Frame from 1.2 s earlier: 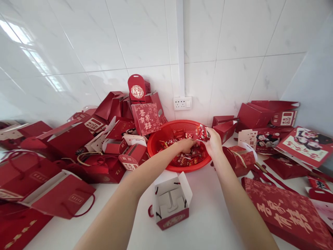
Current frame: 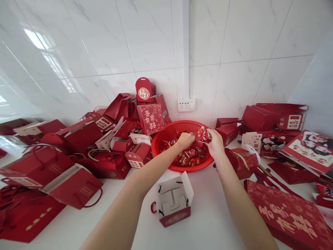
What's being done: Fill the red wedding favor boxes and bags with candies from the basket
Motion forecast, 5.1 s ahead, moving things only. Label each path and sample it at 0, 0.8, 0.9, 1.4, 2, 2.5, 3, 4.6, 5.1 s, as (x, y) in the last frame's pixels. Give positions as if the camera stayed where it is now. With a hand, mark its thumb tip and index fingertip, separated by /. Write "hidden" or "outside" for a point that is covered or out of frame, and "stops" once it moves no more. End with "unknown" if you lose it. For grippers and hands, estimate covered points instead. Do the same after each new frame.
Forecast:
small red favor box with cord handles: (174, 203) (174, 203) (174, 203) (174, 203) (174, 203) (174, 203) (170, 213) stops
bunch of red wrapped candies: (204, 135) (205, 135) (205, 135) (205, 133) (200, 147) (184, 163) (170, 190) (166, 215) (164, 214)
red candy packet: hidden hidden hidden (185, 145) (189, 160) (170, 197) (165, 209) hidden hidden
left hand: (192, 139)/(192, 141) (191, 144)/(192, 145) (189, 145)/(190, 147) (182, 162)/(185, 164) (181, 170)/(192, 168) (168, 187)/(176, 188) (157, 197)/(158, 199) (149, 202)/(161, 201) unknown
right hand: (206, 128)/(208, 131) (206, 128)/(209, 131) (206, 128)/(209, 130) (206, 125)/(206, 128) (198, 132)/(202, 134) (179, 154)/(183, 159) (164, 184)/(174, 189) (171, 185)/(167, 191) (177, 219)/(179, 232)

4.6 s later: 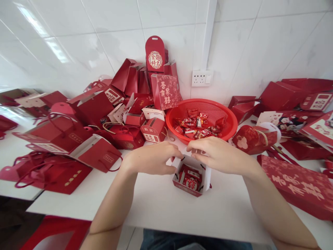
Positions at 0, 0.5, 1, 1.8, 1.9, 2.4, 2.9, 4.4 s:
right hand: (194, 154)/(190, 159) (199, 181)/(201, 190) (194, 179)/(202, 181) (200, 178)/(194, 169) (207, 178)/(202, 159) (198, 169)/(200, 153) (206, 169)/(201, 165) (203, 168)/(197, 148)

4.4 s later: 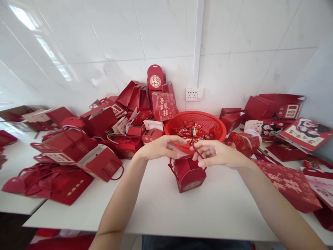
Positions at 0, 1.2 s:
small red favor box with cord handles: (188, 174) (186, 163)
left hand: (183, 158)/(188, 147) (189, 149)/(191, 133)
right hand: (197, 166)/(191, 151) (190, 157)/(180, 146)

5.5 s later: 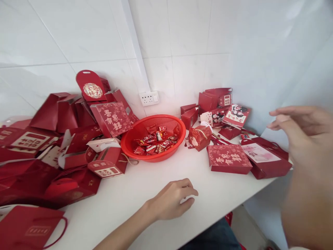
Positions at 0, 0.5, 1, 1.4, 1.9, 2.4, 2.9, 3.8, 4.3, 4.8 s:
red favor bag with pink picture: (264, 157) (282, 154) (293, 152) (236, 161) (200, 181) (200, 181) (200, 181) (158, 179) (159, 184) (157, 183)
flat red floral box with gold characters: (228, 158) (228, 158) (224, 145) (220, 146) stops
bunch of red wrapped candies: hidden hidden hidden hidden hidden (248, 131) (209, 121) (166, 133) (160, 149) (168, 155)
left hand: (191, 200)/(198, 198) (221, 195)/(228, 189) (228, 171)/(226, 155) (221, 154)/(223, 152) (190, 155)/(190, 152) (190, 158)/(192, 155) (191, 168)/(196, 172) (148, 169)/(156, 174) (143, 172)/(150, 180) (144, 169)/(153, 171)

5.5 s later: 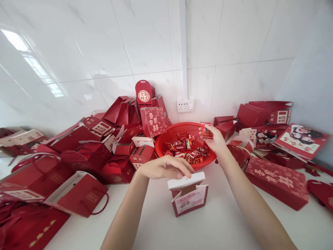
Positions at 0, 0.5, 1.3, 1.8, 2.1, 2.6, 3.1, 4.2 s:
left hand: (185, 177)/(193, 180) (191, 150)/(194, 149) (189, 144)/(193, 138) (189, 142)/(193, 140) (196, 165)/(198, 160) (188, 150)/(192, 150) (195, 153)/(199, 153) (202, 161)/(204, 161)

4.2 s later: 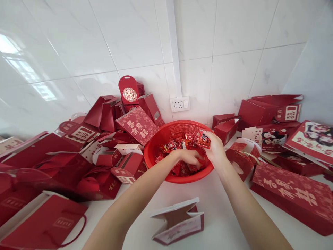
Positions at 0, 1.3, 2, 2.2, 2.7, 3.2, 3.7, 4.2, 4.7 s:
red favor bag with pink picture: (179, 224) (179, 224) (179, 224) (179, 224) (179, 227) (180, 212) (179, 212) (177, 217) (178, 218)
bunch of red wrapped candies: (203, 140) (200, 139) (201, 133) (208, 140) (216, 183) (213, 181) (215, 228) (203, 215) (203, 200)
small orange-red wrapped candy: hidden hidden (159, 150) (147, 197) (165, 220) (168, 198) (168, 195) (168, 190) hidden
left hand: (199, 169)/(202, 170) (190, 135)/(190, 132) (157, 154)/(165, 139) (149, 203)/(166, 184) (156, 211)/(190, 205) (156, 195)/(184, 188) (157, 192)/(183, 188) (157, 189)/(179, 189) (165, 193)/(173, 192)
right hand: (202, 132)/(203, 131) (199, 132)/(200, 131) (200, 125)/(202, 126) (205, 128)/(207, 127) (212, 166)/(205, 159) (206, 177)/(203, 173) (202, 239)/outside (193, 219)/(176, 209) (189, 204)/(175, 188)

